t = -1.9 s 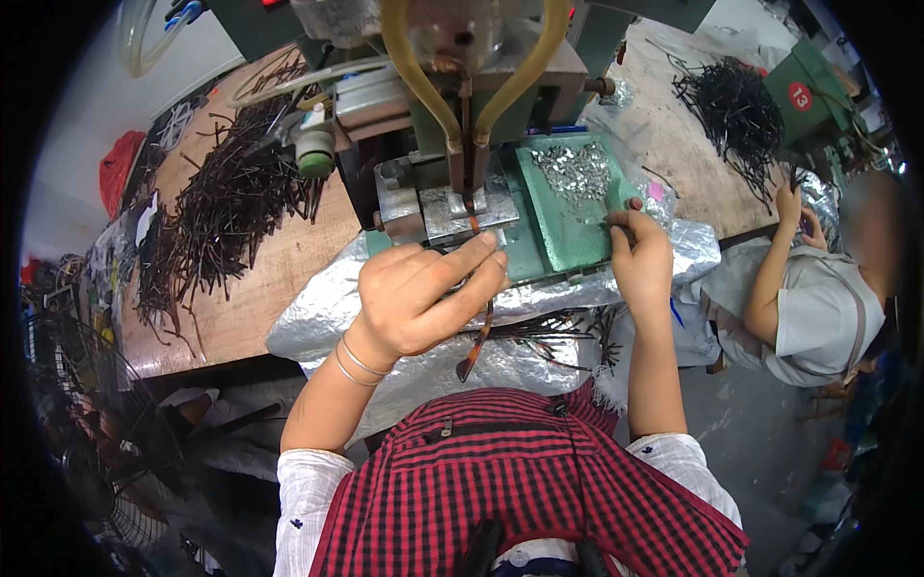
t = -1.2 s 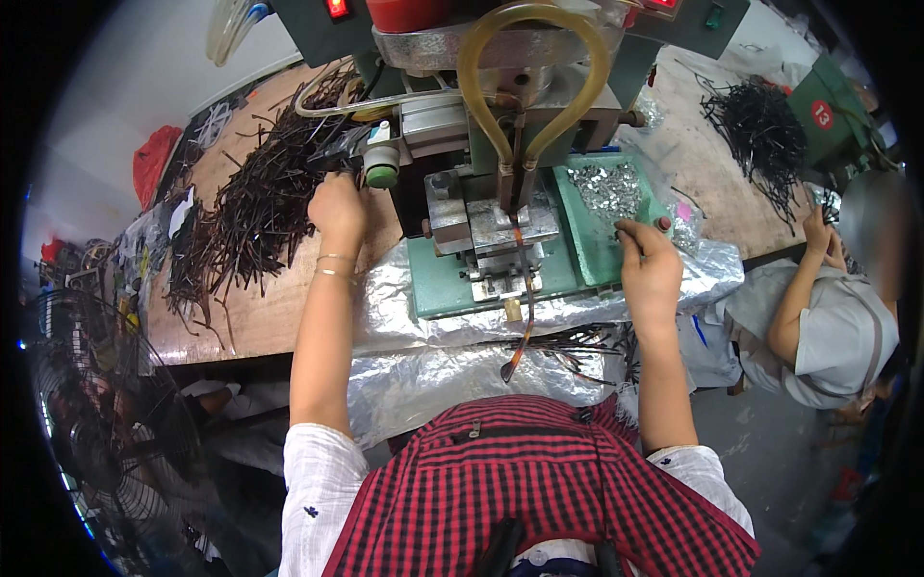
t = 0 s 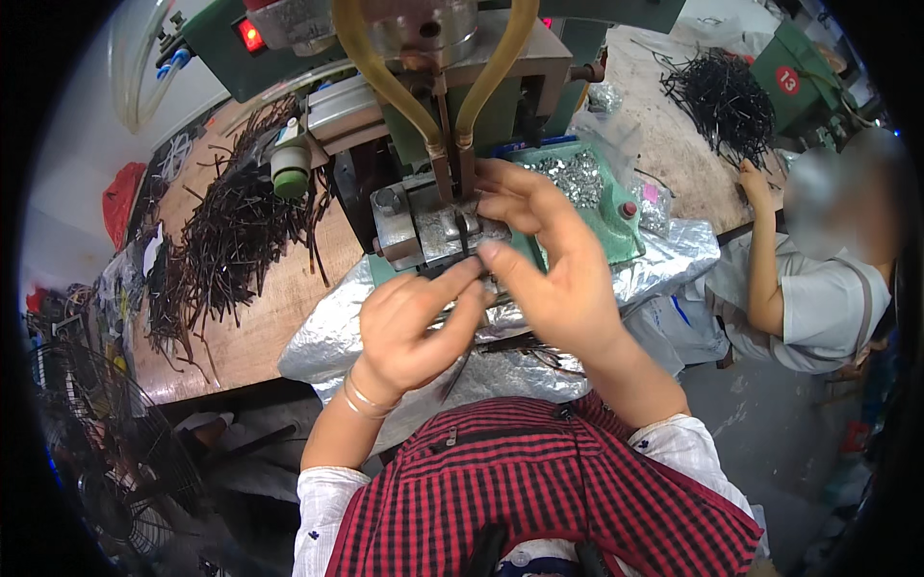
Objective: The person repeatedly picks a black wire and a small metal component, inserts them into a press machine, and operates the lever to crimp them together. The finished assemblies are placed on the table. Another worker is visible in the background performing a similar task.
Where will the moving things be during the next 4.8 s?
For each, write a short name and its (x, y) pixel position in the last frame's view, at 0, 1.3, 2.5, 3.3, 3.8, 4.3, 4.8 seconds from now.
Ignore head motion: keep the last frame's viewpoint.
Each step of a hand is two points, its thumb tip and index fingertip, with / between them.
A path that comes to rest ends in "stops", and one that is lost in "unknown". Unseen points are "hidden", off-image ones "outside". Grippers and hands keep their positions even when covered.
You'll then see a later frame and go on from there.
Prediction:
dark eyeglass temple arm: (474, 306) (504, 296) hidden hidden hidden hidden hidden
tortoiseshell eyeglass temple arm: hidden hidden hidden hidden (321, 237) (327, 253) (385, 271)
left hand: (478, 298)/(475, 293) (307, 253)/(302, 253) (485, 286)/(485, 277) (372, 315)/(371, 307) (307, 253)/(305, 252) (319, 230)/(317, 233) (425, 301)/(412, 292)
right hand: (483, 251)/(490, 170) (598, 208)/(594, 200) (546, 216)/(541, 180) (580, 231)/(584, 224) (601, 237)/(601, 225) (487, 200)/(499, 168) (490, 248)/(491, 174)

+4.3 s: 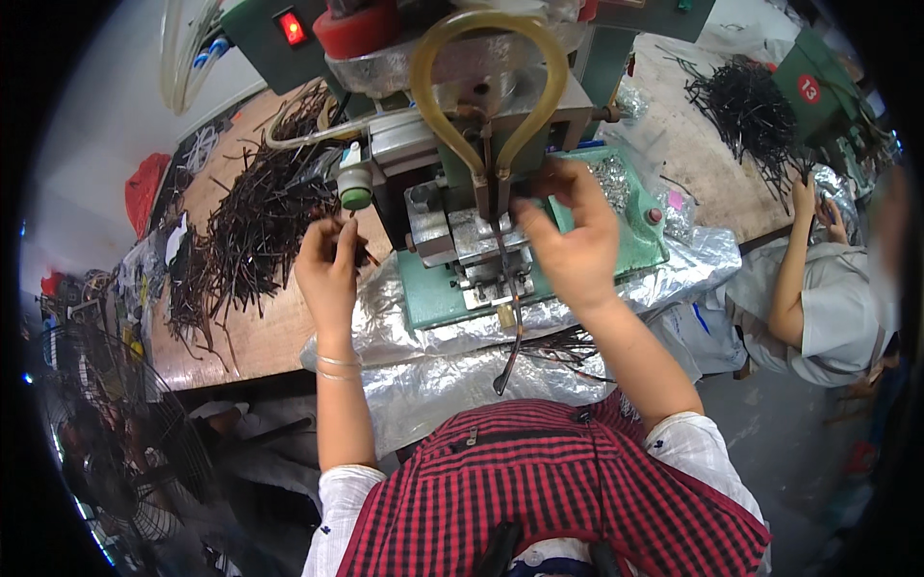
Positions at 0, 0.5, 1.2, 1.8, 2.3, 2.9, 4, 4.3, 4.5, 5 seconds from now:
tortoiseshell eyeglass temple arm: (357, 248) (416, 269) (535, 310) (523, 305) (523, 305) hidden hidden hidden hidden hidden
dark eyeglass temple arm with brown tip: hidden hidden hidden hidden hidden (282, 213) (518, 310) stops
left hand: (351, 225)/(347, 228) (459, 300)/(448, 290) (530, 288)/(526, 283) (330, 202)/(319, 196) (336, 254)/(328, 251) (333, 197)/(319, 179) (538, 301)/(527, 285) (412, 310)/(407, 300) (315, 212)/(311, 206) (343, 232)/(330, 221)
right hand: (521, 203)/(533, 172) (524, 251)/(528, 178) (611, 236)/(610, 225) (615, 223)/(617, 210) (606, 235)/(609, 229) (493, 218)/(517, 173) (606, 238)/(612, 232) (608, 235)/(615, 231) (609, 223)/(614, 216) (626, 235)/(626, 226)

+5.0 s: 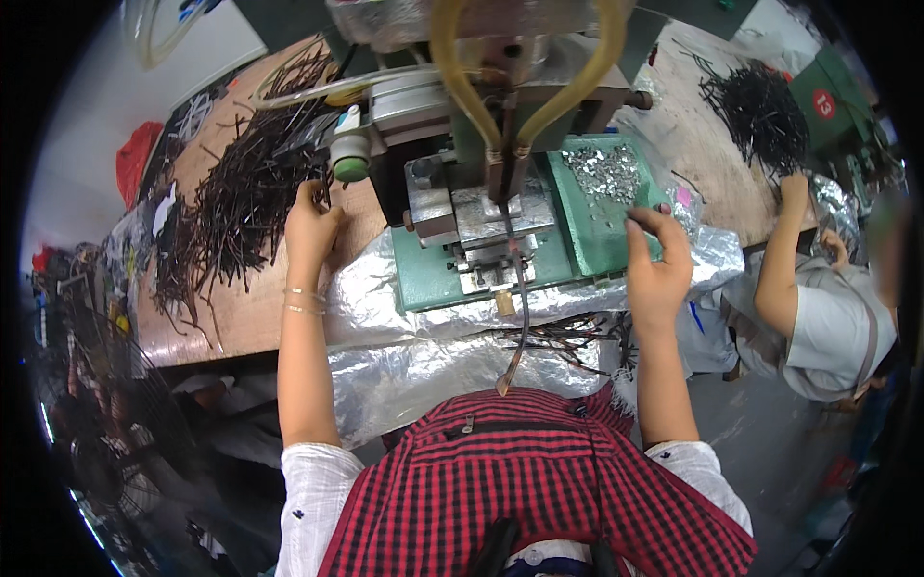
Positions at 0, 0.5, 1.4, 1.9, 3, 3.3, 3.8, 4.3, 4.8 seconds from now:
dark eyeglass temple arm: hidden (296, 207) (536, 273) (604, 275) hidden hidden hidden hidden hidden
left hand: (334, 204)/(322, 192) (305, 194)/(309, 197) (522, 286)/(530, 265) (379, 117)/(364, 126) (321, 196)/(313, 195) (296, 225)/(290, 224) (525, 277)/(520, 265) (527, 279)/(526, 272) (312, 267)/(309, 254)
right hand: (634, 225)/(635, 216) (506, 197)/(543, 135) (620, 225)/(622, 221) (634, 203)/(637, 194) (504, 190)/(539, 135) (531, 223)/(530, 153) (614, 227)/(602, 209) (635, 206)/(636, 192) (613, 217)/(617, 213)

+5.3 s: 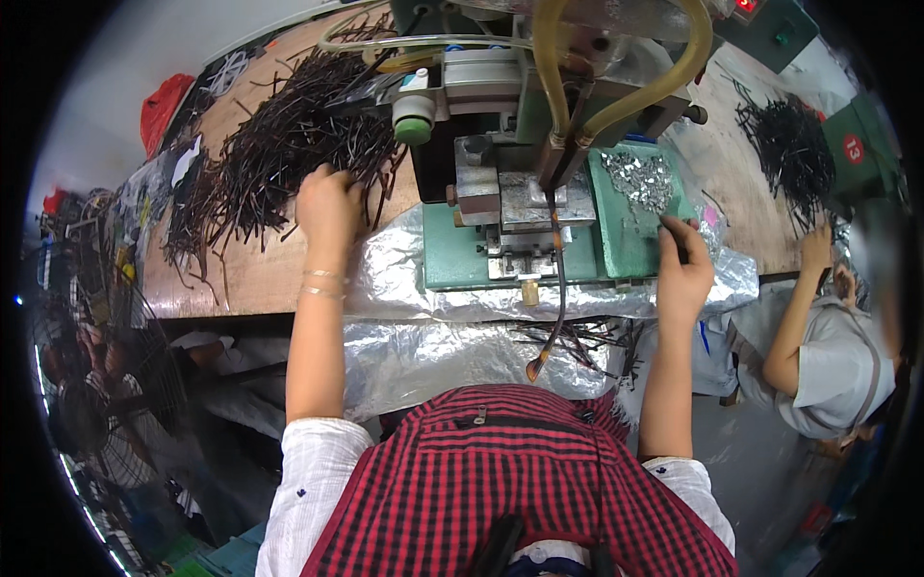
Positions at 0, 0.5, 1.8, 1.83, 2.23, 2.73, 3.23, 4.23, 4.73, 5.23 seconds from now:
dark eyeglass temple arm: hidden (364, 205) (557, 282) (555, 282) (548, 285) (569, 286) (569, 286) hidden hidden hidden
dark eyeglass temple arm: hidden hidden hidden hidden hidden hidden hidden (540, 281) (549, 287) (563, 280)
left hand: (358, 187)/(349, 186) (354, 180)/(359, 176) (565, 281)/(567, 265) (569, 279)/(569, 267) (566, 273)/(565, 266) (322, 229)/(320, 218) (356, 200)/(353, 196) (563, 278)/(557, 271) (555, 281)/(563, 267) (377, 212)/(366, 212)
right hand: (665, 233)/(666, 219) (612, 190)/(611, 178) (628, 226)/(628, 193) (632, 236)/(630, 206) (642, 237)/(648, 225) (655, 225)/(659, 216) (671, 249)/(671, 238) (621, 204)/(634, 157) (632, 231)/(637, 224) (643, 215)/(643, 198)

